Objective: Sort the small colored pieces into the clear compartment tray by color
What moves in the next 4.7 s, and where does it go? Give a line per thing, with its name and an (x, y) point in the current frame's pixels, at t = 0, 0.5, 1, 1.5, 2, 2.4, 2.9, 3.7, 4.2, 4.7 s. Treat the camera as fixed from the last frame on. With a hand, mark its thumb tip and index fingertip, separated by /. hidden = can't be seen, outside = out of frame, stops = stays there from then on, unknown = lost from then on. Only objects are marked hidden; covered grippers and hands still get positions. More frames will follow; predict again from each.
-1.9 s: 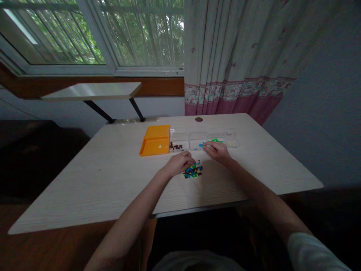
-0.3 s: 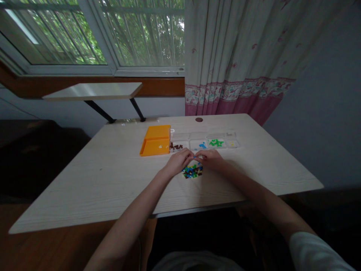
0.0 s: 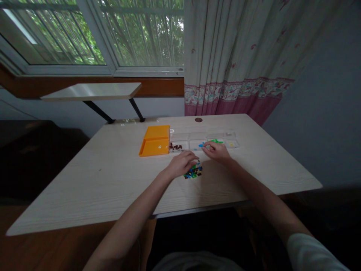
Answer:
small brown piece: hidden hidden hidden (193, 158) (194, 153) (194, 155) (194, 153) (188, 147) (175, 143) hidden
left hand: (196, 163)/(200, 159) (196, 164)/(199, 163) (190, 163)/(196, 163) (193, 160)/(194, 159) (195, 157)/(193, 154) (195, 158)/(193, 156) (194, 156)/(194, 154) (187, 149)/(187, 149) (174, 144)/(174, 145) (188, 156)/(189, 157)
right hand: (203, 148)/(203, 148) (206, 146)/(205, 146) (206, 146)/(205, 145) (207, 144)/(207, 142) (197, 156)/(195, 154) (195, 159)/(195, 156) (196, 157)/(195, 155) (195, 164)/(191, 163) stops

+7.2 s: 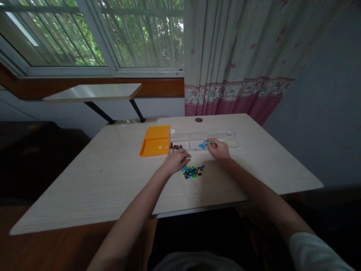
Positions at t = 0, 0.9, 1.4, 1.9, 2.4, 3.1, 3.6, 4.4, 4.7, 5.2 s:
small green piece: (190, 158) (193, 156) (207, 144) (207, 144) (209, 142) hidden hidden hidden hidden hidden
small yellow piece: hidden hidden hidden hidden hidden hidden hidden (194, 158) (207, 143) (209, 142)
left hand: (188, 160)/(190, 158) (194, 159)/(192, 158) (192, 166)/(195, 167) (192, 166)/(194, 167) (190, 167)/(192, 168) (189, 161)/(190, 162) (189, 163)/(190, 164) (191, 159)/(193, 159) stops
right hand: (207, 143)/(206, 142) (196, 159)/(194, 156) (207, 146)/(205, 142) (207, 146)/(205, 142) (209, 144)/(207, 141) (209, 147)/(207, 145) (197, 163)/(195, 161) (197, 159)/(196, 158) (208, 145)/(207, 144) (210, 144)/(208, 142)

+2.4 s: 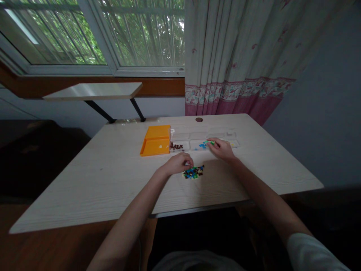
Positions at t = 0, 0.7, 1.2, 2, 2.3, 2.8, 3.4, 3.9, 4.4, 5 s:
small yellow piece: hidden hidden hidden (195, 158) (208, 143) (209, 142) (228, 135) hidden hidden hidden
left hand: (191, 166)/(192, 168) (189, 160)/(191, 162) (189, 162)/(190, 163) (192, 159)/(193, 159) (191, 161)/(192, 161) (189, 161)/(192, 160) (189, 161)/(191, 162) (190, 161)/(190, 162) (191, 154)/(192, 155) (192, 156)/(192, 156)
right hand: (209, 144)/(208, 141) (209, 147)/(207, 145) (197, 162)/(195, 160) (197, 159)/(196, 158) (209, 145)/(207, 144) (210, 144)/(208, 142) (229, 137)/(229, 137) (233, 135)/(233, 135) (194, 158)/(194, 156) (195, 158)/(194, 157)

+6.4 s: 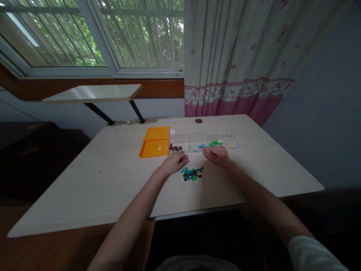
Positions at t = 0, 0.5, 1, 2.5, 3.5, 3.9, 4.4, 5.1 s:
small pale yellow piece: (203, 150) (232, 141) hidden hidden hidden hidden hidden hidden
small pale yellow piece: hidden hidden hidden (193, 159) (204, 147) (237, 142) hidden hidden
right hand: (203, 151)/(201, 151) (232, 140)/(232, 141) (235, 139)/(234, 139) (195, 162)/(194, 160) (205, 149)/(204, 149) (238, 140)/(239, 140) (215, 144)/(213, 143) (195, 162)/(195, 162)

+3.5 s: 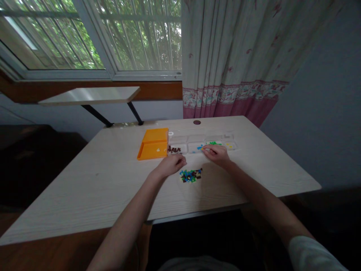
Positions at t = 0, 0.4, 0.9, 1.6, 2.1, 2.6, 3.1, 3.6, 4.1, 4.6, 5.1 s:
small pale yellow piece: (202, 148) (235, 142) hidden hidden hidden hidden hidden hidden hidden hidden hidden
small blue piece: hidden hidden hidden (192, 161) (201, 150) (204, 146) hidden hidden hidden hidden hidden
small blue piece: hidden hidden hidden hidden hidden hidden hidden (190, 161) (194, 158) (201, 150) (202, 147)
left hand: (185, 164)/(184, 165) (184, 163)/(184, 164) (189, 160)/(188, 161) (191, 161)/(190, 162) (184, 170)/(181, 171) (184, 165)/(182, 167) (181, 166)/(182, 166) (189, 162)/(189, 164) (185, 160)/(185, 161) (183, 171)/(179, 172) (181, 169)/(180, 171)
right hand: (204, 150)/(202, 150) (236, 141)/(237, 141) (213, 145)/(211, 144) (194, 163)/(193, 163) (202, 151)/(199, 150) (204, 148)/(202, 148) (206, 146)/(205, 146) (192, 164)/(191, 162) (194, 159)/(194, 159) (202, 150)/(201, 150) (203, 149)/(202, 149)

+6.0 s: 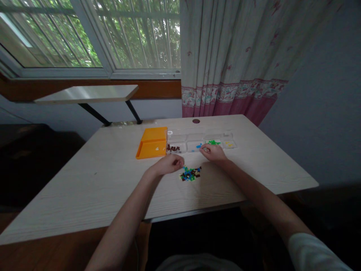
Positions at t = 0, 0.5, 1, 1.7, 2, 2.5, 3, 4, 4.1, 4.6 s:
small white piece: hidden (188, 159) (191, 157) (184, 150) (178, 151) (168, 151) (158, 152) hidden hidden hidden
small brown piece: hidden hidden hidden (200, 166) (201, 167) (198, 161) (193, 156) (183, 148) (178, 145) hidden
left hand: (183, 167)/(182, 169) (190, 160)/(188, 162) (191, 160)/(189, 159) (184, 151)/(184, 152) (166, 146)/(165, 145) (164, 148)/(165, 148) (192, 160)/(192, 158) (183, 150)/(182, 149) (178, 147)/(177, 147) (174, 146)/(173, 140)
right hand: (201, 150)/(201, 150) (191, 161)/(190, 158) (192, 159)/(192, 158) (203, 169)/(200, 167) (203, 168)/(201, 168) (200, 161)/(199, 162) (194, 158)/(193, 157) (206, 168)/(197, 169) (206, 169)/(197, 170) (200, 164)/(198, 165)

